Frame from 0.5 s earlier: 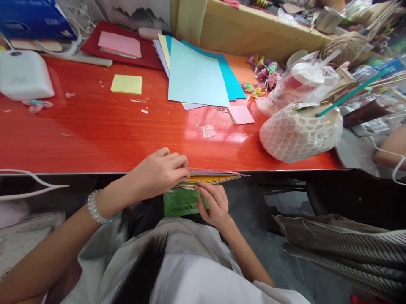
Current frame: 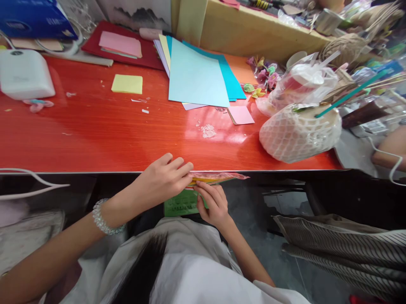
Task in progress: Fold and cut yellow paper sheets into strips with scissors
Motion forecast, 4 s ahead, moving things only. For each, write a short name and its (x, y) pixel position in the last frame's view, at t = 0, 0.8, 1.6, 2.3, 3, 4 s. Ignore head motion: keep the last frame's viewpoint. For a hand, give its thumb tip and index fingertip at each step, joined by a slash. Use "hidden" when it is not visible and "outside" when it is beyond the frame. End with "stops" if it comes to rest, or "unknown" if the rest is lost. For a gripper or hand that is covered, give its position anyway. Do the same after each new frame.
green pack of colored paper: (187, 199) (190, 205) (190, 201) (189, 203) (184, 183) (200, 190)
large yellow paper sheets: (203, 180) (206, 179) (206, 157) (209, 164) (215, 126) (204, 154)
left hand: (184, 175)/(183, 177) (187, 180)/(194, 174) (181, 146)/(181, 149) (183, 152)/(183, 159) (185, 96)/(192, 107) (191, 150)/(200, 153)
right hand: (201, 196)/(194, 188) (200, 194)/(197, 188) (204, 176)/(201, 173) (208, 174)/(203, 172) (202, 153)/(205, 140) (249, 162)/(240, 169)

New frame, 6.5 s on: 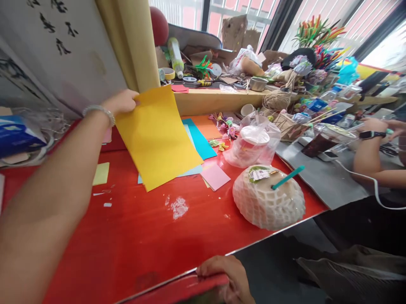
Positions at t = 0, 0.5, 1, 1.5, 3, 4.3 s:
green pack of colored paper: (190, 294) outside outside outside outside outside
large yellow paper sheets: (159, 138) (171, 168) (167, 171) stops
left hand: (138, 97)/(134, 107) (149, 126)/(149, 116) outside/(110, 262) outside outside outside

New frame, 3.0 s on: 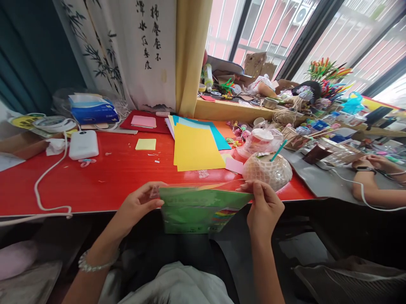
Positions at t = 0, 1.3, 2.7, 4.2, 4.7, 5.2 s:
green pack of colored paper: (199, 209) (201, 206) (199, 210) (195, 211) (198, 211) (193, 218)
left hand: (165, 197)/(166, 185) (198, 202)/(206, 200) (201, 201)/(206, 196) (201, 201)/(208, 200) (192, 207)/(200, 206) (159, 205)/(162, 202)
right hand: (256, 182)/(249, 183) (244, 179)/(237, 180) (240, 180)/(233, 182) (239, 181)/(232, 183) (240, 182)/(233, 183) (239, 196)/(228, 192)

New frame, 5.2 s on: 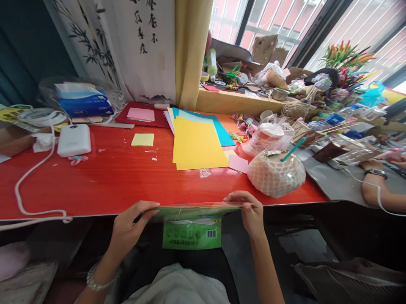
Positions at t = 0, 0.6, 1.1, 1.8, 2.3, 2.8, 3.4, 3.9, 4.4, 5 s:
green pack of colored paper: (192, 226) (189, 232) (189, 232) (189, 235) (190, 246) (183, 231) outside (0, 51) (41, 92) (41, 92)
left hand: (154, 210)/(157, 207) (150, 208)/(162, 214) (148, 221)/(159, 213) (159, 214)/(161, 213) (160, 235)/(161, 233) (135, 241)/(156, 216) outside unknown
right hand: (245, 203)/(232, 196) (234, 209)/(227, 212) (234, 214)/(227, 212) (226, 213)/(224, 208) (226, 237)/(224, 232) (215, 191)/(209, 182) (203, 173)/(195, 165) (195, 176)/(187, 169) (188, 180)/(181, 174) (212, 138)/(213, 136)

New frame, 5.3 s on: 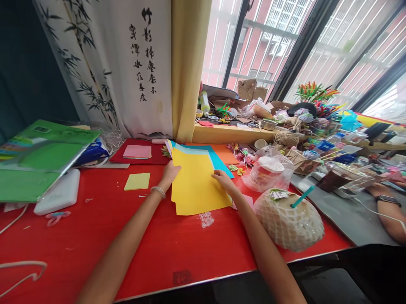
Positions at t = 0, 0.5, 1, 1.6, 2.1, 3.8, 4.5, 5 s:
large yellow paper sheets: (198, 182) (179, 159) (153, 131) (156, 161) (152, 176) (153, 194) (147, 84) (191, 160)
stack of blue and pastel paper sheets: (211, 160) (199, 134) (178, 106) (198, 160) (201, 166) (184, 159) outside (168, 166)
left hand: (182, 163)/(179, 162) (165, 145)/(164, 133) (134, 132)/(118, 117) (142, 143)/(138, 135) (143, 153)/(145, 139) (152, 166)/(156, 154) (130, 109)/(103, 86) (159, 143)/(158, 141)
right hand: (213, 174)/(212, 171) (214, 165)/(215, 164) (205, 171)/(188, 165) (216, 165)/(215, 161) (217, 165)/(215, 161) unknown

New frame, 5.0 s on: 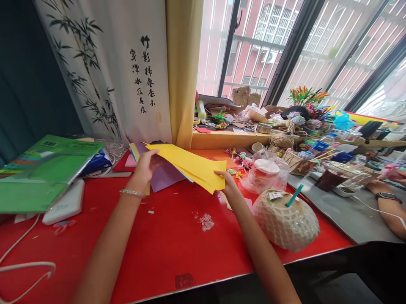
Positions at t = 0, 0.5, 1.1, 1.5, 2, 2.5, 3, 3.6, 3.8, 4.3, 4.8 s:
large yellow paper sheets: (189, 165) (187, 182) (183, 185) (190, 146) (193, 152) (189, 142) (187, 160) (186, 167) (185, 171) (196, 164) (186, 164)
stack of blue and pastel paper sheets: (168, 173) (144, 175) (164, 208) (195, 111) (196, 119) (191, 113) (212, 141) (197, 140) (191, 139) (178, 138) hidden
left hand: (159, 152)/(158, 150) (147, 165)/(149, 167) (157, 179)/(157, 177) (158, 146)/(149, 136) (163, 155)/(161, 146) (162, 152)/(159, 145) (153, 150)/(154, 145) (152, 148)/(151, 145) (149, 147)/(150, 147) (165, 158)/(166, 150) (165, 161)/(164, 156)

